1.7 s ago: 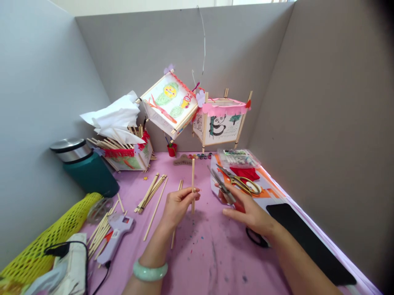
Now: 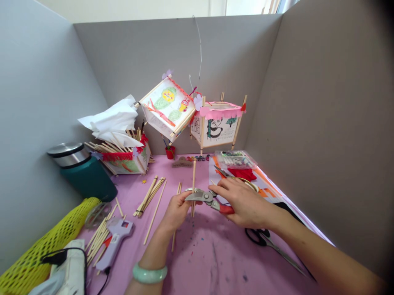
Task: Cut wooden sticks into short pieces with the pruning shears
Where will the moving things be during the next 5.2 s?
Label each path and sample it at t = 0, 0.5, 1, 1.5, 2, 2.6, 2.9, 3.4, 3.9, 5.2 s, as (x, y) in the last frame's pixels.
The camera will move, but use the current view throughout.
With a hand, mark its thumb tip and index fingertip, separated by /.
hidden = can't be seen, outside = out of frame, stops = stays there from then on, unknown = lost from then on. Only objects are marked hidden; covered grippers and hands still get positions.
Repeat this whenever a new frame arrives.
red-handled pruning shears: (213, 202) (213, 202) (212, 201) (215, 201) (212, 197) (210, 205) (209, 206) (209, 206) (205, 208) (206, 209)
pair of wooden sticks: (194, 188) (193, 188) (194, 188) (197, 187) (184, 189) (189, 189) (188, 191) (188, 191) (185, 193) (185, 193)
left hand: (196, 197)/(203, 195) (196, 197)/(202, 196) (197, 197)/(203, 196) (200, 198)/(203, 198) (164, 185)/(167, 180) (188, 193)/(190, 191) (188, 194)/(190, 203) (187, 193)/(189, 201) (187, 193)/(187, 206) (188, 193)/(189, 205)
right hand: (224, 207)/(210, 192) (224, 206)/(210, 195) (229, 203)/(213, 194) (231, 206)/(212, 193) (215, 209)/(204, 193) (213, 216)/(202, 202) (213, 219)/(199, 201) (213, 218)/(201, 207) (214, 223)/(196, 204) (213, 222)/(196, 203)

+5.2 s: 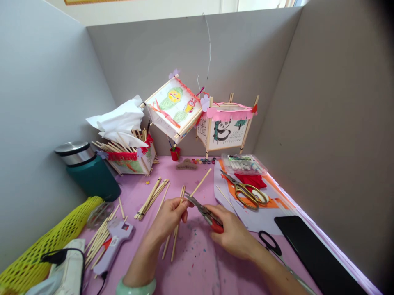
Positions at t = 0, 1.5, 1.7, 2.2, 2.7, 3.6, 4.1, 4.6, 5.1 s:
red-handled pruning shears: (209, 217) (207, 212) (206, 212) (208, 216) (208, 215) (209, 215) (210, 213) (216, 213) (219, 213)
left hand: (190, 199)/(191, 212) (189, 198)/(187, 212) (187, 199)/(189, 204) (190, 198)/(189, 214) (189, 198)/(189, 214) (191, 199)/(188, 216) (189, 198)/(190, 209) (189, 199)/(192, 199) (191, 199)/(193, 200)
right hand: (217, 233)/(199, 210) (216, 227)/(202, 215) (215, 227)/(201, 213) (217, 233)/(202, 214) (218, 230)/(202, 215) (217, 232)/(201, 210) (217, 229)/(203, 208) (215, 225)/(206, 207) (224, 234)/(206, 210)

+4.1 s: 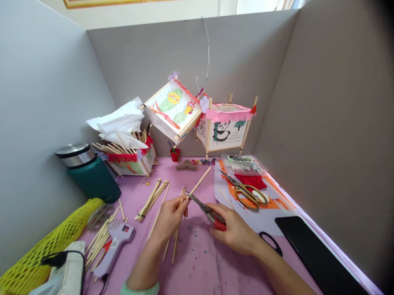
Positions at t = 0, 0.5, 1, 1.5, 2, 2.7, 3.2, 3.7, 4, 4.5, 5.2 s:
red-handled pruning shears: (211, 214) (216, 214) (220, 214) (223, 213) (224, 212) (227, 213) (225, 213) (224, 216) (222, 214) (221, 213) (215, 214)
pair of wooden sticks: (187, 198) (189, 198) (191, 198) (192, 198) (193, 198) (196, 198) (194, 197) (193, 197) (192, 195) (192, 193) (188, 200)
left hand: (189, 199)/(190, 210) (189, 200)/(192, 200) (191, 201)/(193, 201) (191, 202)/(194, 201) (191, 203)/(193, 202) (193, 202)/(196, 203) (191, 202)/(195, 199) (190, 202)/(194, 197) (188, 200)/(192, 197) (190, 198)/(192, 196) (190, 196)/(196, 199)
right hand: (217, 230)/(203, 209) (215, 227)/(206, 208) (224, 235)/(206, 212) (230, 236)/(208, 210) (232, 236)/(208, 211) (235, 232)/(208, 212) (233, 234)/(207, 212) (232, 233)/(206, 214) (229, 232)/(205, 211) (221, 231)/(204, 208) (206, 229)/(201, 204)

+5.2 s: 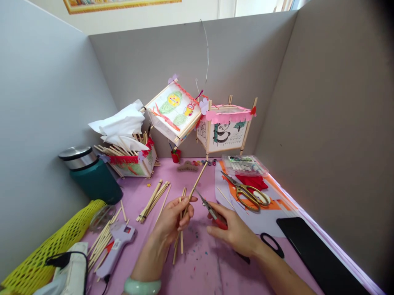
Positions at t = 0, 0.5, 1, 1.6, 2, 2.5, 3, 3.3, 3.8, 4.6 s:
red-handled pruning shears: (216, 216) (214, 219) (212, 219) (211, 219) (212, 218) (215, 210) (215, 210) (213, 217) (208, 218) (212, 221)
left hand: (191, 198)/(196, 200) (189, 198)/(194, 200) (192, 199)/(193, 204) (193, 200)/(192, 210) (193, 199)/(193, 210) (194, 200)/(197, 204) (191, 196)/(193, 199) (190, 197)/(194, 200) (191, 201)/(195, 202) (191, 201)/(190, 212)
right hand: (207, 230)/(202, 205) (207, 234)/(200, 205) (208, 236)/(200, 208) (209, 232)/(201, 208) (219, 233)/(203, 216) (216, 224)/(206, 209) (214, 223)/(206, 205) (218, 228)/(205, 202) (219, 231)/(204, 204) (219, 231)/(206, 220)

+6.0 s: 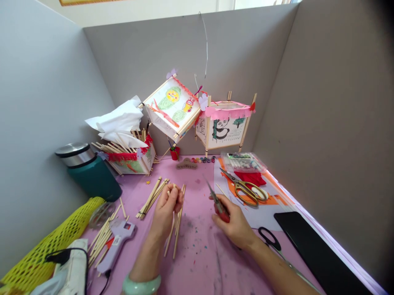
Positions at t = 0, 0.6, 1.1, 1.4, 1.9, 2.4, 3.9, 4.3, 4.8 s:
red-handled pruning shears: (219, 206) (218, 207) (220, 209) (217, 216) (216, 217) (215, 216) (223, 210) (229, 200) (226, 204)
pair of wooden sticks: (174, 192) (188, 210) (189, 208) (192, 210) (192, 210) (186, 202) hidden (191, 211) (190, 213)
left hand: (180, 188)/(181, 194) (193, 199)/(191, 191) (187, 194)/(186, 189) (189, 196)/(188, 189) (186, 192)/(182, 190) (175, 192)/(173, 188) unknown
right hand: (216, 217)/(211, 202) (213, 217)/(208, 199) (211, 217)/(208, 202) (206, 222)/(204, 213) (206, 223)/(203, 211) (205, 222)/(203, 211) (217, 212)/(211, 201) (220, 209)/(217, 195) (217, 214)/(215, 194)

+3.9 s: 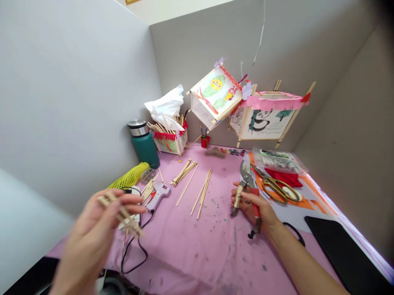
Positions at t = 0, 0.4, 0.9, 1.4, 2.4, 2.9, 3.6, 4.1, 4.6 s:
red-handled pruning shears: (248, 193) (257, 185) (253, 187) (252, 188) (250, 189) stops
pair of wooden sticks: hidden (219, 186) (218, 187) (219, 178) (196, 173) (200, 182) (201, 182) (203, 179) (219, 190)
long wooden stick: (200, 193) (200, 193) (200, 193) (200, 193) (200, 193) (200, 193) (203, 184) (199, 162) (216, 173)
right hand: (242, 192)/(237, 184) (247, 189)/(245, 179) (242, 193)/(243, 177) (241, 191)/(243, 177) (240, 193)/(241, 179) stops

